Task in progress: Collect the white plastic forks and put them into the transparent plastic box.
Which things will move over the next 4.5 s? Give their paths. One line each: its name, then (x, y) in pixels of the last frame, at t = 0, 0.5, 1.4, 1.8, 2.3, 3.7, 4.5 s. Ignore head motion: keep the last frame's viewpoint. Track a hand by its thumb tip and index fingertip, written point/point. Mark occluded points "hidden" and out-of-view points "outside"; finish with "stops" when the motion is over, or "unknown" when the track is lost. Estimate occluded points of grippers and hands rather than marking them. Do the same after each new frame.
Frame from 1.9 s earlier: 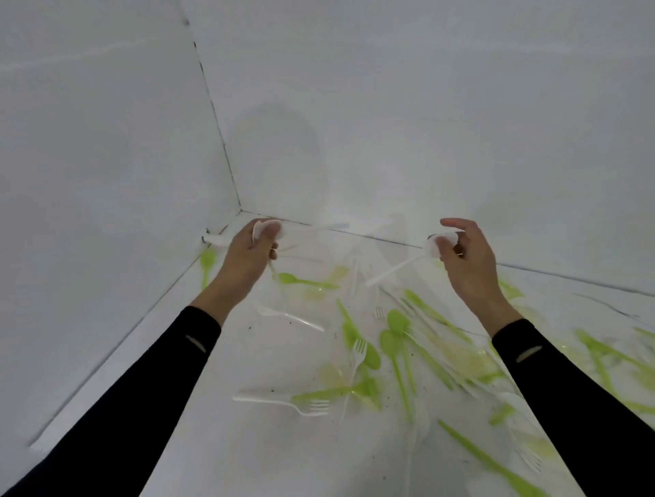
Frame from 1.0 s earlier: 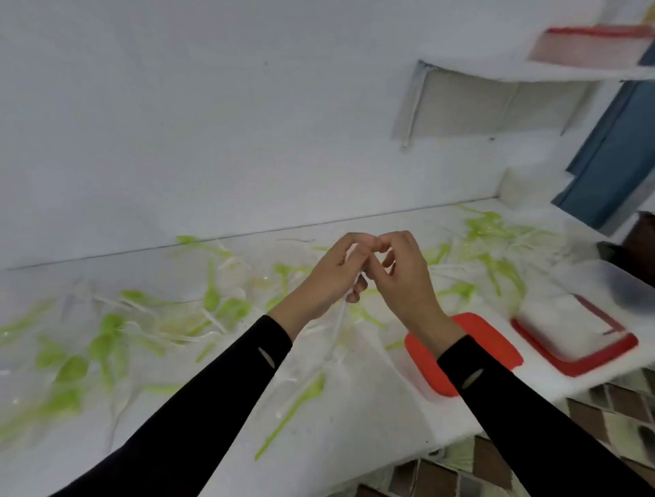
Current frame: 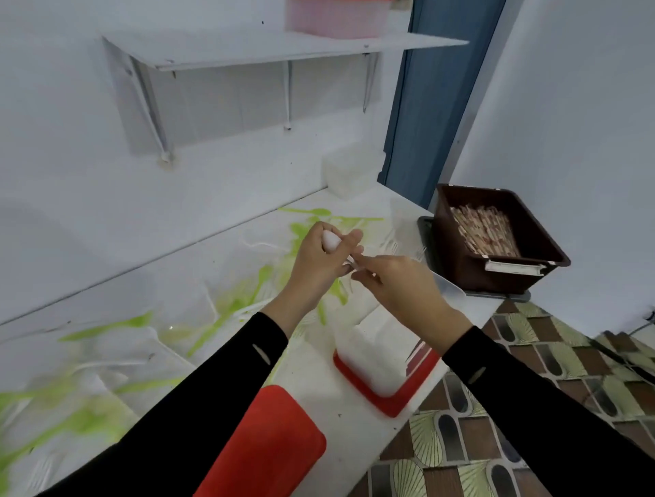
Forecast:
stack of white plastic spoons: (343, 252) (379, 311) (400, 351) (399, 360) (428, 340) hidden hidden
bunch of white plastic forks: hidden hidden hidden hidden hidden (334, 251) (334, 275)
white plastic fork: hidden hidden hidden hidden hidden (383, 252) (380, 236)
left hand: (359, 232)/(342, 239) (349, 271)/(352, 280) (359, 288)/(353, 293) (359, 288)/(352, 292) (348, 250)/(348, 264) (345, 254)/(331, 254) (346, 265)/(325, 256)
right hand: (353, 272)/(351, 260) (396, 312)/(384, 310) (400, 357)/(390, 357) (392, 369)/(363, 371) (374, 251)/(374, 255) (388, 247)/(392, 247) (387, 233)/(381, 233)

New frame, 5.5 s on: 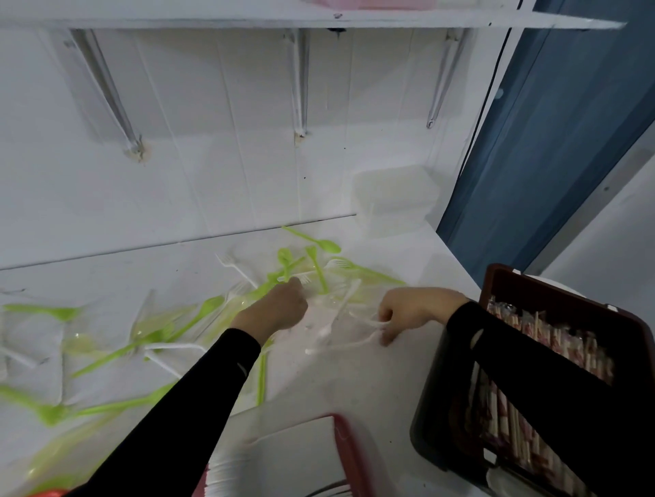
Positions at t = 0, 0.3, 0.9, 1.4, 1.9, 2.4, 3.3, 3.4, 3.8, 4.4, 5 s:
bunch of white plastic forks: (287, 310) (296, 272) (312, 283) (327, 284) (300, 281) (298, 320) (271, 242) (294, 251) (288, 259) (296, 290) (291, 297)
white plastic fork: (366, 322) (335, 244) (332, 252) hidden hidden hidden hidden hidden hidden hidden hidden
white plastic fork: hidden hidden hidden hidden hidden (355, 326) (337, 257) (336, 255) (343, 248) (308, 276) hidden
white plastic fork: (388, 344) (388, 344) (388, 344) (388, 344) (388, 344) (381, 330) (369, 300) (367, 299) (367, 276) (338, 292) (328, 292)
left hand: (300, 297)/(296, 291) (302, 248)/(307, 250) (311, 252)/(329, 253) (317, 255)/(323, 254) (290, 241)/(301, 244) (305, 355)/(300, 333) (285, 233)/(281, 231) (299, 242)/(305, 235) (303, 239)/(303, 239) (270, 235)/(304, 256) (285, 251)/(291, 266)
right hand: (383, 341)/(391, 333) (322, 247)/(324, 253) (320, 255)/(320, 258) (330, 252)/(333, 249) (376, 289)/(365, 284) (387, 333)/(373, 314) (329, 262)/(335, 281) (328, 250)/(329, 279) (341, 239)/(338, 254) (302, 272)/(305, 298) (305, 274)/(294, 291)

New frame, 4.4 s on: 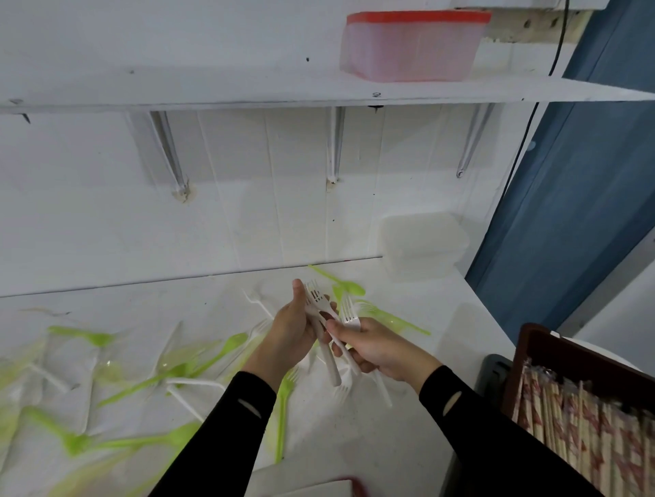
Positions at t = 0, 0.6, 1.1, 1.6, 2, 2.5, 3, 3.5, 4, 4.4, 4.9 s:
bunch of white plastic forks: (320, 336) (315, 344) (318, 359) (283, 324) (232, 307) (263, 290) (319, 327) (315, 345) (322, 345) (321, 343) (311, 333)
white plastic fork: (260, 304) (260, 304) (260, 304) (260, 304) (260, 304) (283, 282) hidden hidden hidden hidden hidden
white plastic fork: hidden hidden hidden hidden (351, 317) (362, 268) (332, 301) (333, 316) (350, 335) hidden hidden
left hand: (298, 279)/(330, 302) (311, 295)/(316, 310) (356, 316)/(345, 328) (288, 277)/(287, 286) (252, 286)/(241, 300) (268, 252)/(263, 254) (312, 283)/(323, 291) (308, 283)/(315, 300) (332, 291)/(323, 310) (321, 286)/(325, 297) (295, 277)/(304, 296)
right hand: (327, 319)/(329, 347) (330, 321)/(318, 338) (343, 342)/(344, 326) (370, 312)/(361, 302) (363, 317)/(356, 308) (373, 255)/(369, 256) (330, 306)/(332, 283) (318, 314)/(321, 313) (328, 303)/(330, 301) (318, 312)/(319, 310) (304, 332)/(300, 310)

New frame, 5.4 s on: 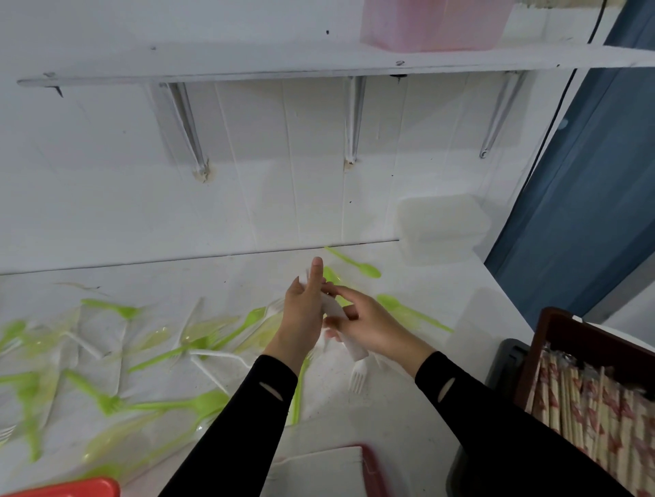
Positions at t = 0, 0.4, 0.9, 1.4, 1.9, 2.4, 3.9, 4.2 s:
bunch of white plastic forks: (336, 314) (345, 310) (279, 323) (297, 320) (302, 314) (339, 307) (336, 324) (332, 315)
white plastic fork: (359, 373) (359, 373) (360, 361) (366, 343) (381, 304) (356, 298) hidden hidden
left hand: (319, 259)/(328, 279) (331, 263)/(338, 274) (314, 337)/(319, 328) (308, 344)/(333, 347) (325, 329)/(342, 325) (337, 257)/(337, 273) (352, 279)/(348, 288) (338, 271)/(336, 278)
right hand: (327, 318)/(318, 284) (337, 297)/(345, 278) (366, 347)/(354, 348) (381, 335)/(376, 325) (375, 300)/(394, 310) (351, 282)/(351, 292) (338, 302)/(341, 314) (361, 274)/(359, 294)

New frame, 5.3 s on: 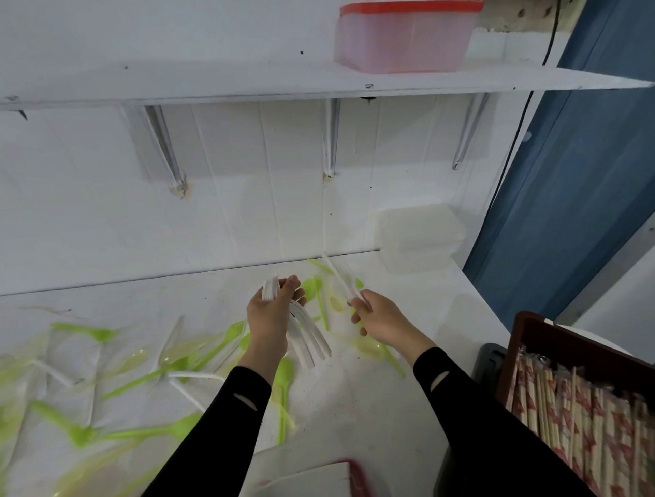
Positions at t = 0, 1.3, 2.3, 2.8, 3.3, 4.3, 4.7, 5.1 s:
bunch of white plastic forks: (298, 324) (309, 327) (344, 312) (320, 300) (314, 315) (316, 338) stops
white plastic fork: (346, 282) (345, 326) (379, 334) (373, 323) (379, 305) (355, 327) (356, 325) (360, 322)
left hand: (297, 280)/(294, 286) (294, 282)/(300, 285) (367, 328)/(350, 305) (345, 293)/(332, 290) (322, 276)/(314, 280) (317, 283)/(319, 289) (316, 280)/(320, 292) (325, 287)/(328, 293)
right hand: (355, 298)/(352, 310) (333, 308)/(338, 324) (349, 280)/(343, 300) (349, 277)/(334, 300) (352, 279)/(347, 286) (319, 315)/(308, 299) (317, 327)/(312, 306) (347, 274)/(346, 285)

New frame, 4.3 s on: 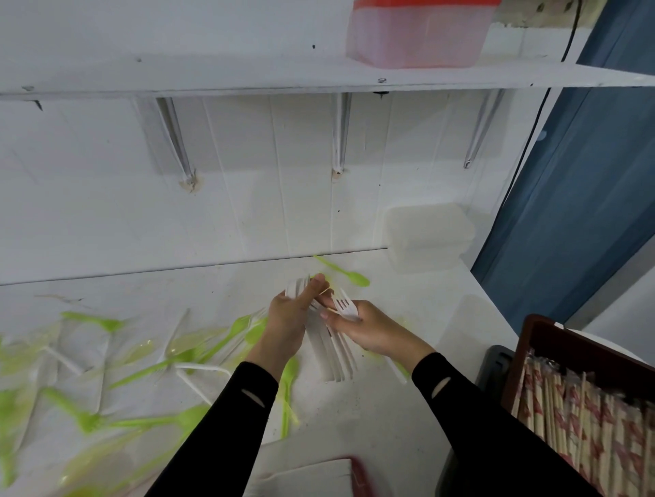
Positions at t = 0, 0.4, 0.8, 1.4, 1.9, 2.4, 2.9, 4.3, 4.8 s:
bunch of white plastic forks: (321, 334) (324, 336) (325, 336) (322, 330) (322, 329) (319, 330) (307, 311) (312, 482) (311, 478)
white plastic fork: (360, 324) (362, 322) (366, 319) (336, 312) hidden hidden hidden hidden hidden
left hand: (323, 279)/(326, 286) (322, 276)/(326, 289) (332, 284)/(335, 290) (325, 283)/(327, 288) (324, 280)/(326, 285) (311, 273)/(317, 284) (286, 271)/(290, 281) outside/(304, 475) (298, 488)/(299, 481)
right hand: (325, 311)/(315, 295) (323, 323)/(318, 302) (354, 271)/(353, 283) (334, 290)/(325, 293) (325, 313)/(312, 295) (317, 335)/(309, 298) (311, 338)/(312, 290) (347, 343)/(347, 348) (342, 353)/(342, 355)

